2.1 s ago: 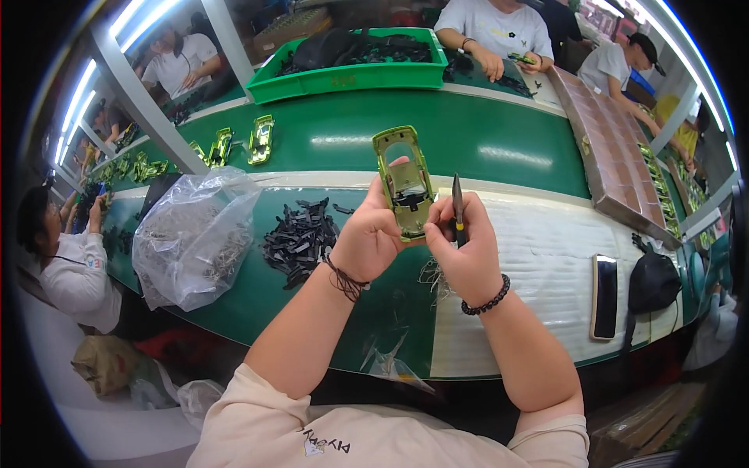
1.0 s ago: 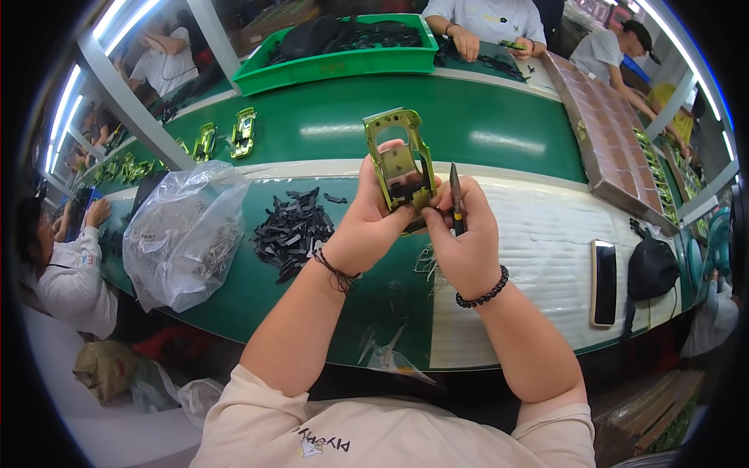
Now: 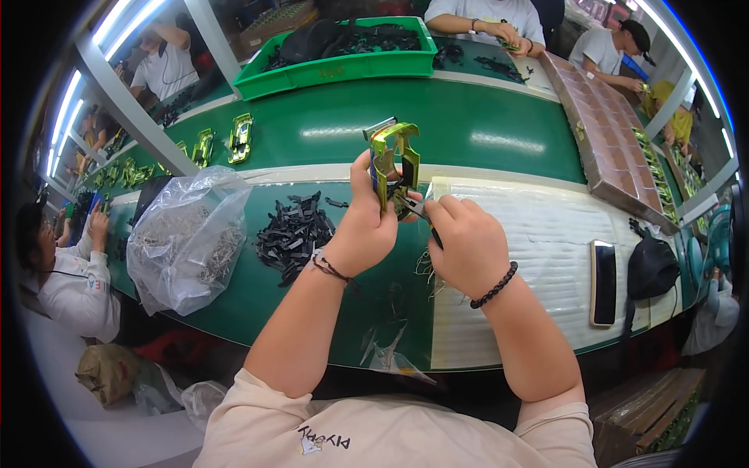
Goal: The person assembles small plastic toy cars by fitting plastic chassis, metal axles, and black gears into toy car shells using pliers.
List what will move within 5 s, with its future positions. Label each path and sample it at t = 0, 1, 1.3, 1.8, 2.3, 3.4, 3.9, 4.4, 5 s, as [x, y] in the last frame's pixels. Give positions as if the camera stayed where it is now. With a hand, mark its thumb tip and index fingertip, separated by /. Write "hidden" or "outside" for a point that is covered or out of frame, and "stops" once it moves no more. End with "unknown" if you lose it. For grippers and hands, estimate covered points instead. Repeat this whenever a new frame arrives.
black and yellow pliers: [423, 214] [455, 187] [456, 185] [457, 169] hidden [460, 193] [451, 202] [451, 204] [443, 204]
lime green toy car shell: [394, 167] [269, 129] [262, 131] [244, 133] stops
lime green toy car shell: hidden [518, 115] [518, 115] [518, 115] [523, 119] [392, 194] [378, 192] [381, 192] [385, 190]
left hand: [391, 206]/[382, 147] [268, 140]/[266, 133] [252, 140]/[254, 139] [395, 116]/[403, 95] [496, 111]/[522, 111] [387, 221]/[386, 149] [387, 233]/[378, 138] [389, 228]/[378, 140] [404, 219]/[382, 138]
right hand: [438, 237]/[431, 215] [454, 204]/[464, 198] [465, 200]/[465, 193] [467, 194]/[467, 190] [452, 207]/[454, 199] [429, 214]/[444, 200] [422, 224]/[436, 210] [422, 226]/[435, 213] [419, 227]/[427, 212]

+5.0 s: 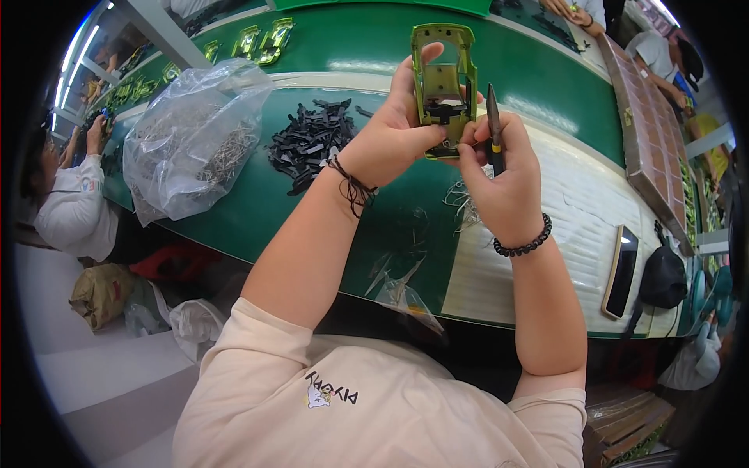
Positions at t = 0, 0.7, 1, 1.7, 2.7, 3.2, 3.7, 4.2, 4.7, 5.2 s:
black and yellow pliers: [495, 132] [463, 138] [465, 141] [516, 131] [495, 145] [509, 137] [500, 141] [493, 134] [489, 146] [530, 112]
lime green toy car shell: [445, 90] [407, 66] [428, 79] [337, 24] [289, 40] stops
left hand: [448, 138]/[439, 49] [423, 109]/[385, 42] [430, 123]/[408, 48] [349, 49]/[356, 34] [452, 83]/outside unknown
right hand: [463, 151]/[476, 136] [460, 162]/[463, 143] [474, 166]/[473, 137] [518, 151]/[519, 134] [513, 177]/[519, 165] [508, 166]/[524, 157] [506, 170]/[515, 156] [502, 166]/[509, 154] [504, 174]/[506, 164] [516, 126]/[519, 117]

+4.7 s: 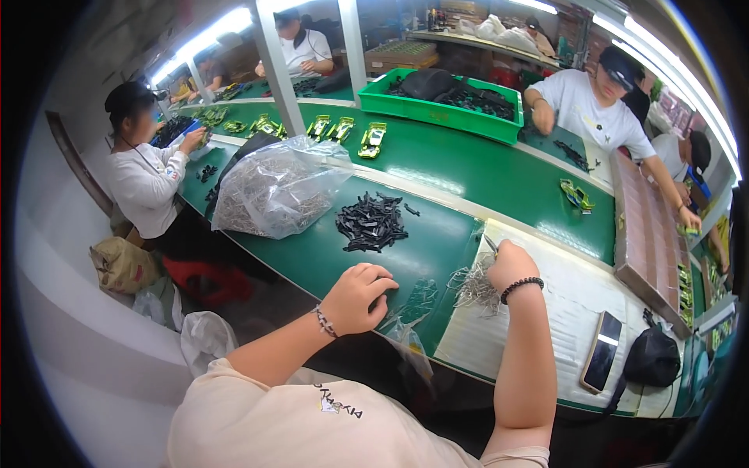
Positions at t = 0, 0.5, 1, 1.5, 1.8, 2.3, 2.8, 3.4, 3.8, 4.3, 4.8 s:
black and yellow pliers: [491, 246] [525, 220] [578, 247] [584, 256] [584, 247] [524, 211] [484, 228] stops
lime green toy car shell: [576, 195] [576, 195] [576, 195] [569, 197] [500, 224] [457, 196] [464, 199] stops
thin bent metal wire: hidden hidden [560, 228] [567, 235] [560, 229] [519, 231] [458, 235] [459, 224] [458, 235] [461, 234] hidden
left hand: [382, 300]/[393, 290] [402, 253]/[412, 253] [534, 182]/[557, 179] [557, 211]/[561, 185] [495, 199]/[498, 228] [458, 198]/[462, 195] [451, 228]/[472, 190] [450, 228]/[472, 189] [453, 226]/[471, 184] [457, 226]/[474, 188] [468, 228]/[475, 184]
right hand: [500, 267]/[503, 261] [513, 231]/[517, 225] [569, 239]/[577, 241] [575, 244]/[578, 247] [567, 233]/[578, 238] [498, 219]/[506, 209] [466, 237]/[474, 225] stops

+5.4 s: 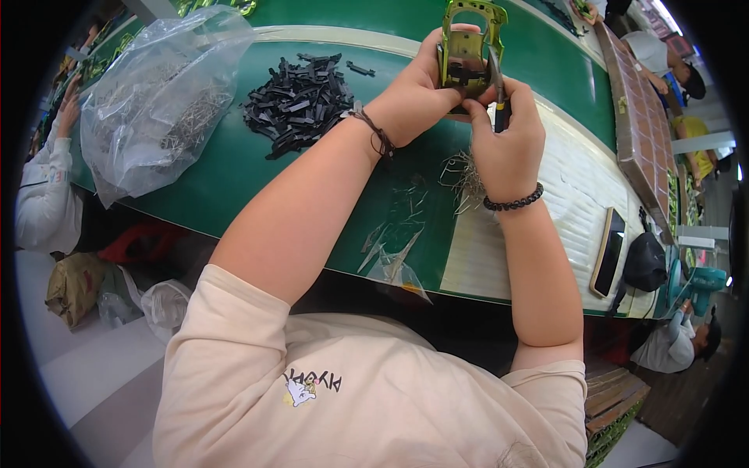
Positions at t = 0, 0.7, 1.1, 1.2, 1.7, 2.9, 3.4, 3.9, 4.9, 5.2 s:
black and yellow pliers: [499, 94] [478, 102] [478, 105] [477, 108] [478, 113] [553, 90] [547, 89] [511, 88] [513, 108] [513, 128]
lime green toy car shell: [470, 49] [441, 37] [450, 41] [465, 51] [460, 52] outside outside stops
lime green toy car shell: hidden hidden hidden hidden hidden hidden [596, 62] [596, 62] [458, 81] [456, 76]
left hand: [468, 97]/[473, 34] [444, 72]/[435, 14] [445, 77]/[442, 19] [445, 85]/[453, 30] [451, 92]/[453, 34] [269, 0]/outside outside [504, 45]/[525, 31] [469, 30]/[485, 74] [430, 29]/[457, 57]
right hand: [473, 102]/[493, 85] [473, 115]/[480, 110] [479, 120]/[482, 111] [482, 124]/[485, 111] [482, 125]/[486, 113] [549, 92]/[550, 94] [545, 97]/[550, 95] [517, 106]/[515, 108] [502, 121]/[521, 127] [510, 153]/[526, 147]

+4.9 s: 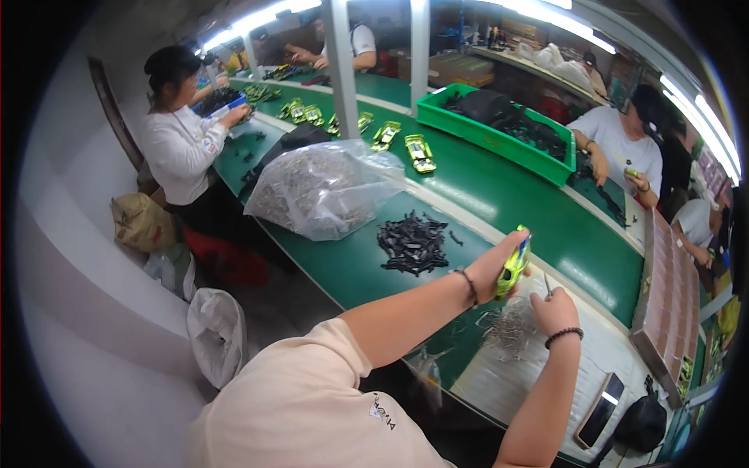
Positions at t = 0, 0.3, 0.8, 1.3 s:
black and yellow pliers: [548, 290] [543, 304] stops
lime green toy car shell: [514, 264] [516, 261] [515, 247] [515, 255]
left hand: [523, 231]/[529, 261] [507, 224]/[518, 248] [496, 214]/[512, 234] [504, 223]/[514, 242]
right hand: [536, 298]/[551, 305] [535, 321]/[549, 320] stops

